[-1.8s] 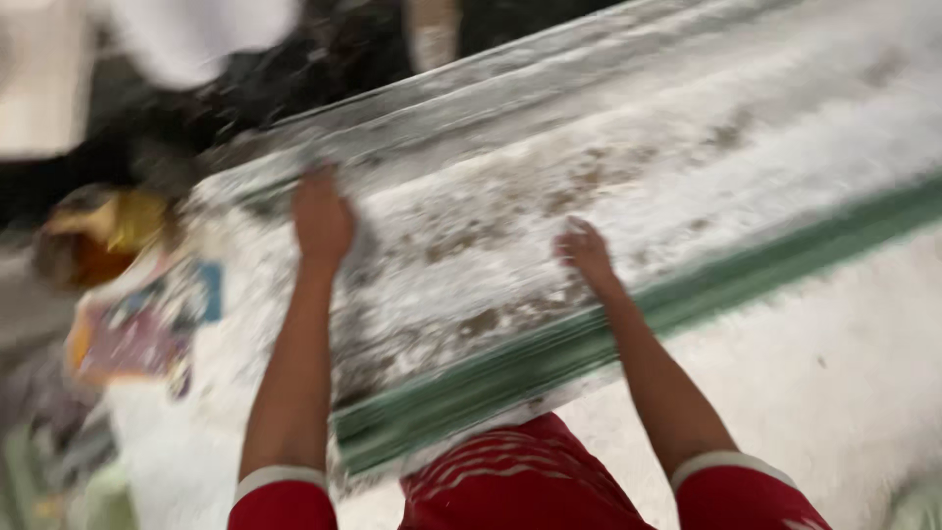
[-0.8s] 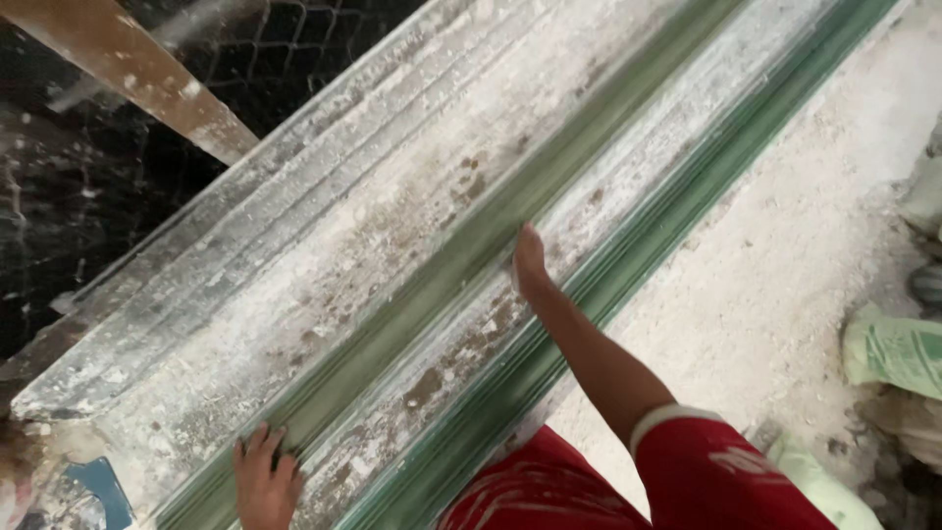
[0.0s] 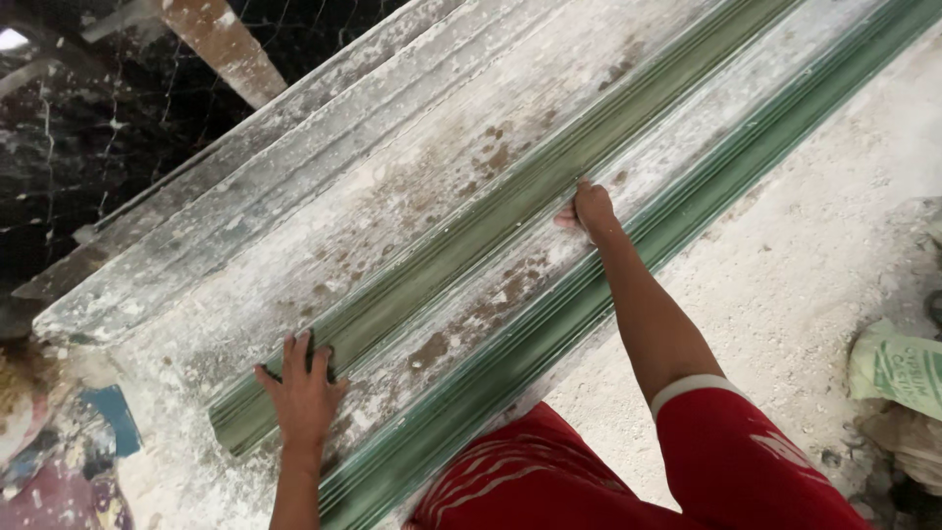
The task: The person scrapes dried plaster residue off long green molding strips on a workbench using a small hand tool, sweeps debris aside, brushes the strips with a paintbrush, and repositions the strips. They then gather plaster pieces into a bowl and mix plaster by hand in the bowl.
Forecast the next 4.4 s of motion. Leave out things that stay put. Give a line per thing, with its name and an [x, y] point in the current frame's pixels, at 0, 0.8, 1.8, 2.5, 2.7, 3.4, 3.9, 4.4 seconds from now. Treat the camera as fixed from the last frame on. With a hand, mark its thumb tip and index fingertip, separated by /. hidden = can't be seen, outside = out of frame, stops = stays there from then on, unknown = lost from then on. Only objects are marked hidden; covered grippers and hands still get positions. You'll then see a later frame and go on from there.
olive green molding strip: [537, 184] [501, 206] [456, 257] [425, 285] stops
left hand: [346, 379]/[328, 346] [222, 421]/[207, 448] [256, 425]/[259, 430] outside outside outside outside outside/[2, 478]
right hand: [581, 167]/[568, 194] [579, 186]/[572, 208] [464, 248]/[476, 257] [252, 487]/[254, 463] [263, 491]/[268, 468] [270, 470]/[278, 456] [285, 456]/[290, 447] [388, 435]/[389, 430]

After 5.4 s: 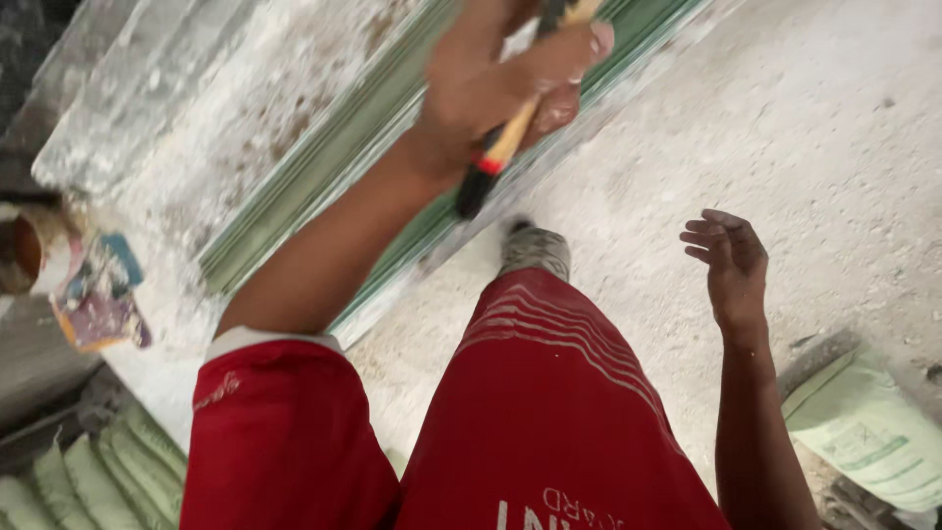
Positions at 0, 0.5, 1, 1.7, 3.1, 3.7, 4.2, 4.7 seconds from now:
wide paintbrush with wooden handle: [533, 88] outside outside hidden outside [192, 198] [116, 289] [341, 257]
left hand: [575, 76]/[581, 50] outside outside unknown
right hand: [716, 225]/[706, 213] outside outside outside outside [449, 93]/[441, 95] [389, 188]/[383, 188] [429, 211]/[423, 207]

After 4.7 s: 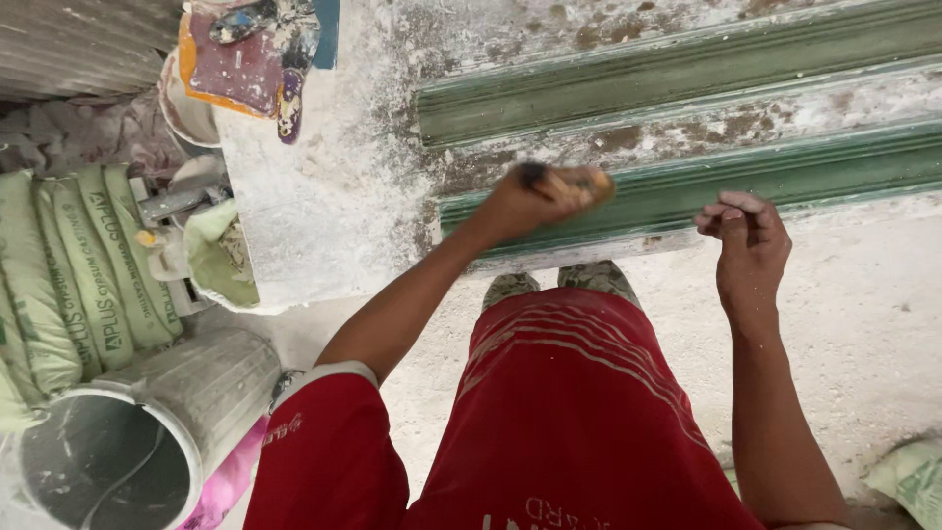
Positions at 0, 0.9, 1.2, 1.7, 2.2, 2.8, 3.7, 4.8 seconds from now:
wide paintbrush with wooden handle: [567, 185] [635, 235] [789, 202] outside outside outside outside [941, 129]
left hand: [568, 199]/[573, 183] [630, 245]/[646, 231] [763, 222]/[769, 198] outside outside outside outside [932, 138]/outside
right hand: [732, 209]/[724, 199] [763, 251]/[752, 241] [855, 285]/[842, 272] outside outside outside outside outside

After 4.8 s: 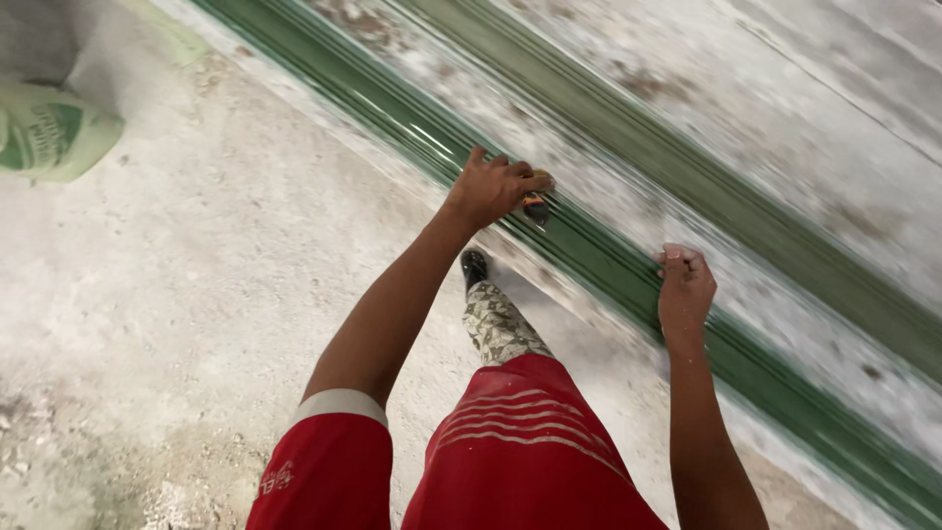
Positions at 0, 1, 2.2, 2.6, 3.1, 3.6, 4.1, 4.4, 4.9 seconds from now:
wide paintbrush with wooden handle: [536, 199] outside [509, 199] [674, 323] [884, 482] outside outside outside [831, 294]
left hand: [528, 203]/[552, 178] outside [520, 211]/[521, 197] [678, 345]/[678, 326] [892, 501]/[920, 478] outside outside outside [832, 302]/[848, 276]
right hand: [675, 249]/[665, 249] [350, 49]/[362, 65] [568, 350]/[570, 343] [651, 445]/[646, 436] outside outside outside outside [906, 406]/[890, 394]

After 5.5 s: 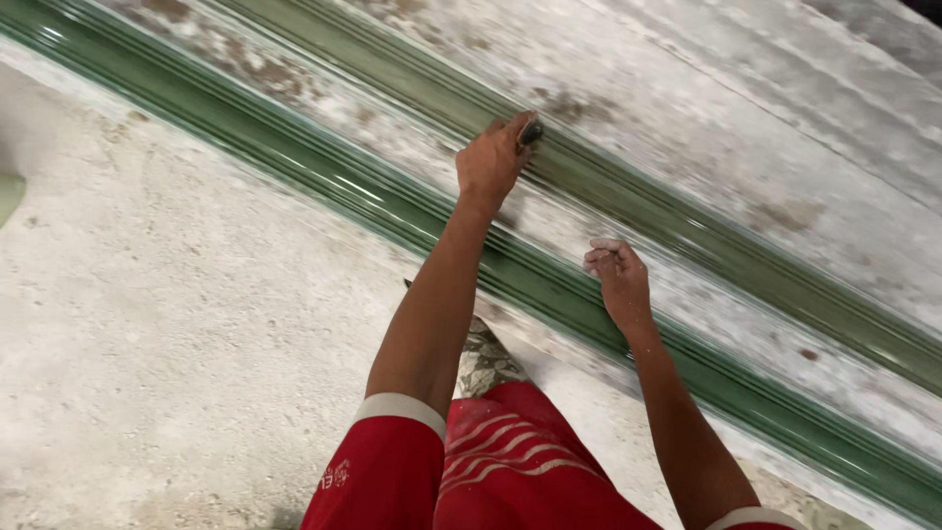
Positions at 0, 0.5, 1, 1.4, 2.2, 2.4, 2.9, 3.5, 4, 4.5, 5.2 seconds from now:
wide paintbrush with wooden handle: [525, 137] outside outside outside [429, 48] [536, 105] [753, 228] outside outside outside [789, 273]
left hand: [533, 149]/[534, 107] [303, 22]/outside outside outside [446, 82]/[455, 66] [542, 128]/[551, 112] [748, 241]/[746, 230] [916, 348]/[911, 337] outside outside [770, 271]/[746, 256]
right hand: [603, 250]/[594, 246] [419, 151]/[416, 154] [368, 145]/[383, 147] [449, 192]/[489, 202] [455, 238]/[479, 228] [548, 336]/[564, 326] [712, 417]/[720, 404] outside [922, 459]/outside outside outside

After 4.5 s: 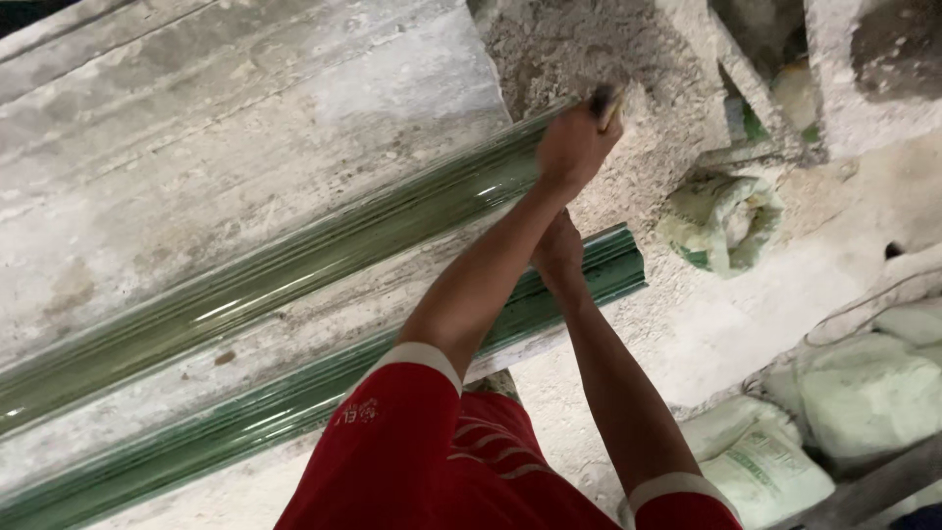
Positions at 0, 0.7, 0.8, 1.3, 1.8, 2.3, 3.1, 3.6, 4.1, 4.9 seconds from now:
wide paintbrush with wooden handle: [608, 110] [116, 327] [38, 361] outside outside outside outside stops
left hand: [627, 107]/[611, 94] [162, 300]/[142, 305] [102, 331]/[79, 332] outside outside outside outside outside outside outside
right hand: [514, 229]/[545, 199] [484, 189]/[570, 141] [417, 207]/[487, 166] [50, 410]/[56, 385] outside outside outside outside outside outside

